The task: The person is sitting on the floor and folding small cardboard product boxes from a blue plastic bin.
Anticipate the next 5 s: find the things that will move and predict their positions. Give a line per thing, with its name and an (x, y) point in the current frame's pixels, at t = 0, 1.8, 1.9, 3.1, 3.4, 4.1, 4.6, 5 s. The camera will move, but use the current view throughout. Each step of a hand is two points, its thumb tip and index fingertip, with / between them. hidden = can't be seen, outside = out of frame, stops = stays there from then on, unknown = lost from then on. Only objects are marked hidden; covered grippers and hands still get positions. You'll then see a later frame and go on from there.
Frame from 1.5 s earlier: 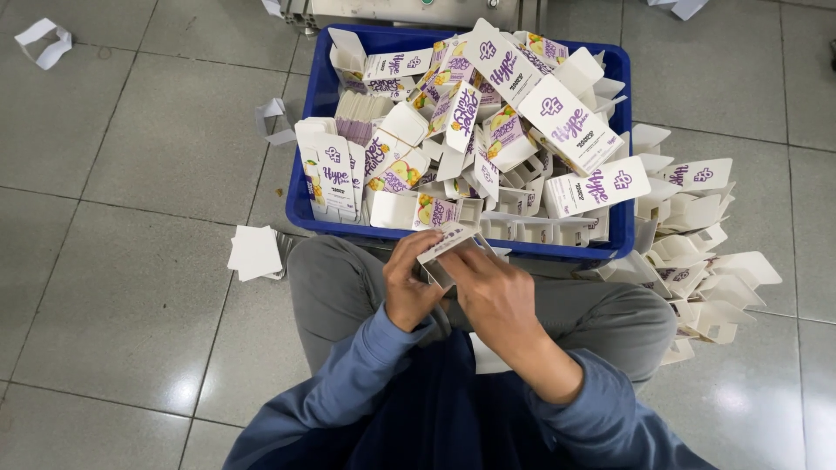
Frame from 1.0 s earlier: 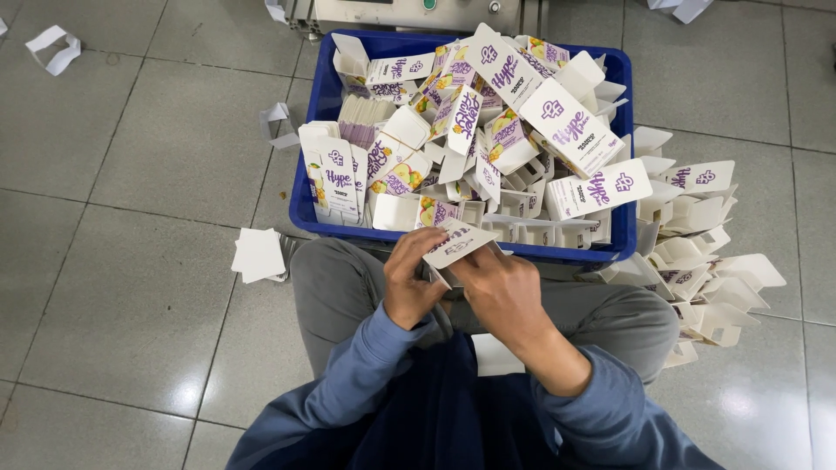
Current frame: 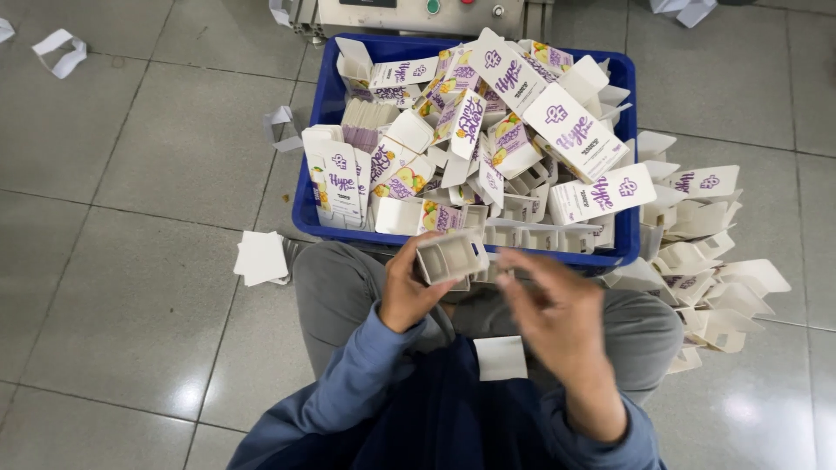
white and purple Hype carton: (452, 256) (532, 272) (529, 270) (541, 275) stops
white and purple Hype carton: (575, 133) (575, 133) (575, 133) (575, 133) (575, 133) (595, 128) (544, 276) (461, 265)
right hand: (496, 283)/(492, 256) (552, 273)/(556, 273) (552, 277)/(558, 271) (517, 342)/(517, 343) (508, 346)/(507, 333) (589, 175)/(625, 129) (543, 304)/(527, 238) (513, 307)/(512, 289)

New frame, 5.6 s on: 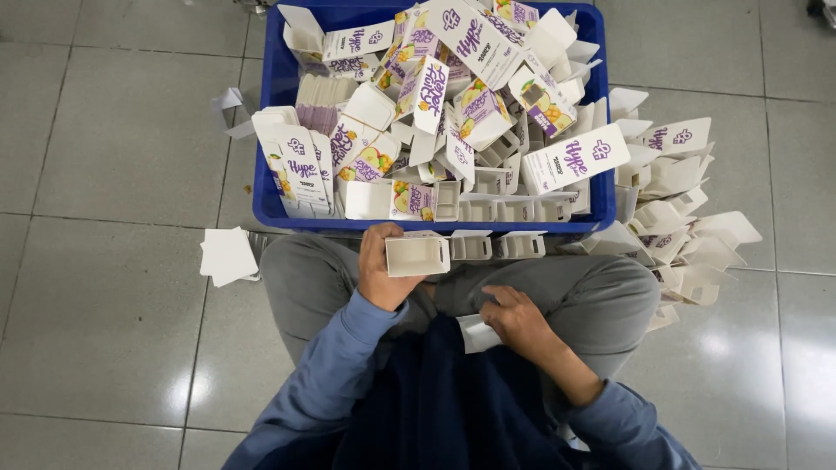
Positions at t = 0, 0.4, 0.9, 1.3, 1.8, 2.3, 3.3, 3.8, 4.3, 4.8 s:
white and purple Hype carton: (417, 255) (400, 247) (406, 242) (435, 247) (436, 251) (435, 255) (427, 263) (430, 260) (455, 274) (662, 121)
white cardboard insert: (479, 332) (607, 267) (615, 266) (527, 272) (469, 256) (456, 261) (431, 271) (440, 271) (448, 271) hidden
left hand: (436, 255)/(401, 237) (428, 251)/(390, 231) (426, 252)/(398, 224) (439, 255)/(414, 228) (447, 251)/(419, 236) (448, 249)/(416, 240) (443, 258)/(412, 235) (445, 262)/(417, 236) (465, 290)/(438, 242) (408, 274)/(379, 234)
right hand: (483, 316)/(490, 319) (623, 256)/(618, 245) (612, 284)/(617, 260) (528, 294)/(544, 270) (454, 268)/(446, 257) (460, 254)/(438, 259) (459, 301)/(439, 270) (439, 282)/(439, 267) (473, 302)/(492, 234) (655, 136)/(677, 119)

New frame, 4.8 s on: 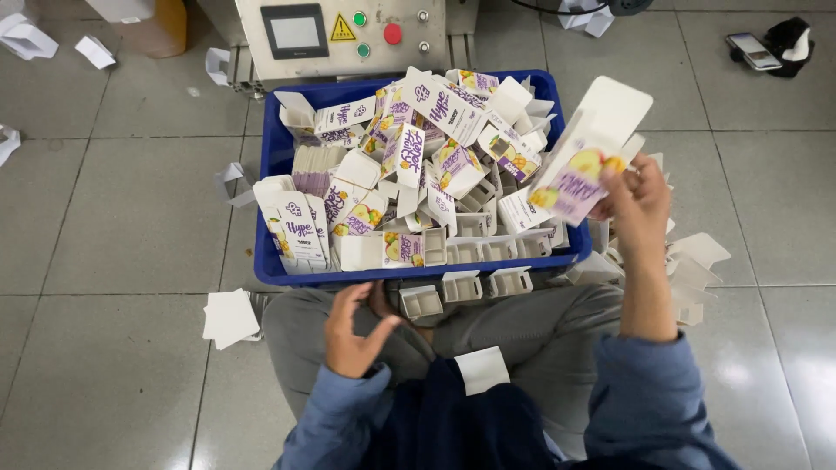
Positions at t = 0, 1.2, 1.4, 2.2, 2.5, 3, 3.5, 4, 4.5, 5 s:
white and purple Hype carton: (588, 163) (442, 241) stops
white and purple Hype carton: (443, 107) (443, 107) (443, 107) (442, 178) (429, 269) (420, 282) (377, 266) (371, 264) stops
white cardboard insert: (482, 369) (482, 369) (482, 369) (482, 369) (482, 369) (482, 369) (469, 373) (593, 295) (600, 300) (606, 301)
left hand: (398, 318)/(368, 283) (332, 303)/(322, 300) (333, 303)/(323, 300) (395, 299)/(363, 259) (495, 310)/(453, 255) (439, 296)/(404, 245) (383, 301)/(365, 265) (376, 301)/(356, 262) stops
right hand: (602, 172)/(619, 156) (479, 256)/(476, 216) (513, 195)/(511, 175) (460, 212)/(494, 183) (478, 294)/(497, 297) (476, 349)/(473, 324) (479, 350)/(478, 350) (614, 284)/(604, 268) (599, 314)/(608, 291) (614, 307)/(624, 291)

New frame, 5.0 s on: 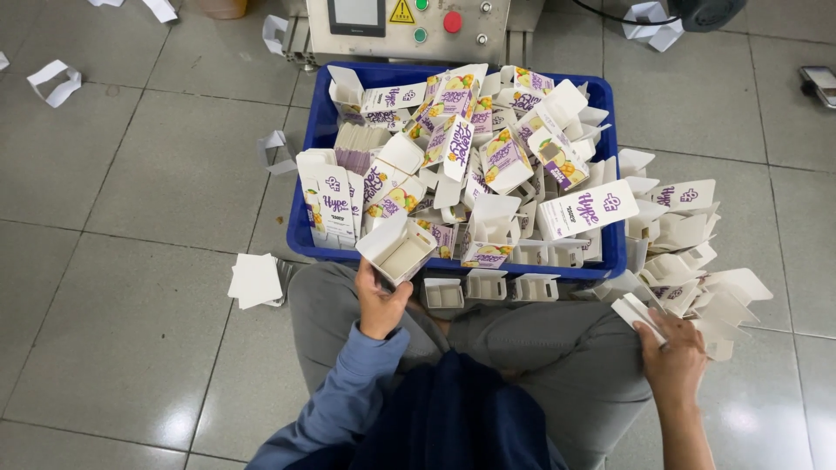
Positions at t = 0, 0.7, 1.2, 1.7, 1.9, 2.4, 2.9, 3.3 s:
white and purple Hype carton: (400, 251) (434, 267) (439, 265) (442, 263) (433, 260) (429, 266) (451, 306) (592, 194)
white cardboard insert: (637, 317) (469, 288) (456, 274) hidden hidden hidden (447, 308) hidden
left hand: (403, 286)/(387, 246) (445, 283)/(429, 251) (447, 278)/(432, 253) (444, 273)/(424, 253) (441, 269)/(416, 253) (439, 267)/(419, 244) (437, 325)/(437, 285) (384, 299)/(373, 246)
right hand: (640, 326)/(653, 312) (485, 297)/(466, 287) (463, 274)/(449, 270) (447, 260)/(444, 274) (449, 259)/(448, 269) (434, 268)/(432, 285) (467, 351)/(472, 278) (591, 232)/(616, 213)

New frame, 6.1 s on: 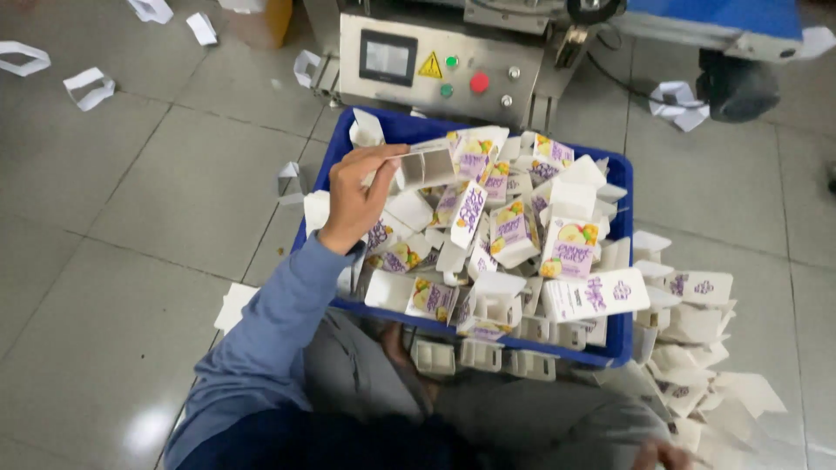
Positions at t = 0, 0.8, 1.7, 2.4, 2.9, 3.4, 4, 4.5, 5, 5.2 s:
white and purple Hype carton: (422, 167) (462, 431) (448, 422) (379, 173) (383, 161) (386, 168) stops
flat Hype carton blank: (327, 288) (327, 288) (327, 288) (327, 288) (327, 288) (327, 288) (332, 268) (332, 268) (345, 449) (384, 442)
left hand: (393, 164)/(404, 156) outside/(449, 423) (444, 455)/(442, 402) (401, 205)/(370, 175) (401, 159)/(346, 126) (355, 262)/(316, 218) (367, 259)/(304, 212) (365, 253)/(302, 214) (387, 364)/(346, 266) (415, 381)/(368, 290)
right hand: (647, 441)/(645, 446) (451, 462)/(482, 408) (446, 463)/(464, 421) (529, 435)/(542, 450) (514, 446)/(519, 438) (484, 441)/(488, 435) (483, 442)/(485, 434) (485, 440)/(484, 433) (469, 425)/(482, 385) (425, 431)/(450, 352)

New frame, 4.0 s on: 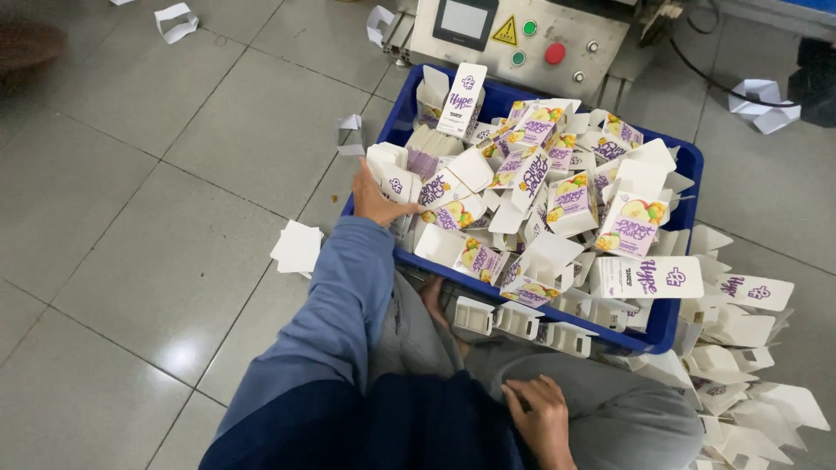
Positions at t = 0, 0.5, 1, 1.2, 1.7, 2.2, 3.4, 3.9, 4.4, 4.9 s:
flat Hype carton blank: (396, 197) (397, 195) (439, 285) (461, 306) (499, 291) (461, 298) (476, 362) (492, 327) (504, 331) (508, 349)
left hand: (416, 211)/(363, 158) (415, 205)/(362, 159) (439, 287)/(410, 195) (463, 307)/(427, 221) (493, 315)/(443, 241) (450, 298)/(454, 269) (477, 351)/(493, 346) (487, 349)/(488, 319) (507, 362)/(471, 278) (513, 360)/(499, 308)
right hand: (509, 392)/(511, 385) (510, 391)/(510, 384) (506, 358)/(523, 325) (466, 354)/(496, 290) (484, 305)/(496, 300) (492, 332)/(514, 296) (472, 390)/(509, 331) (506, 338)/(528, 296) (515, 342)/(526, 300) (518, 328)/(507, 315)

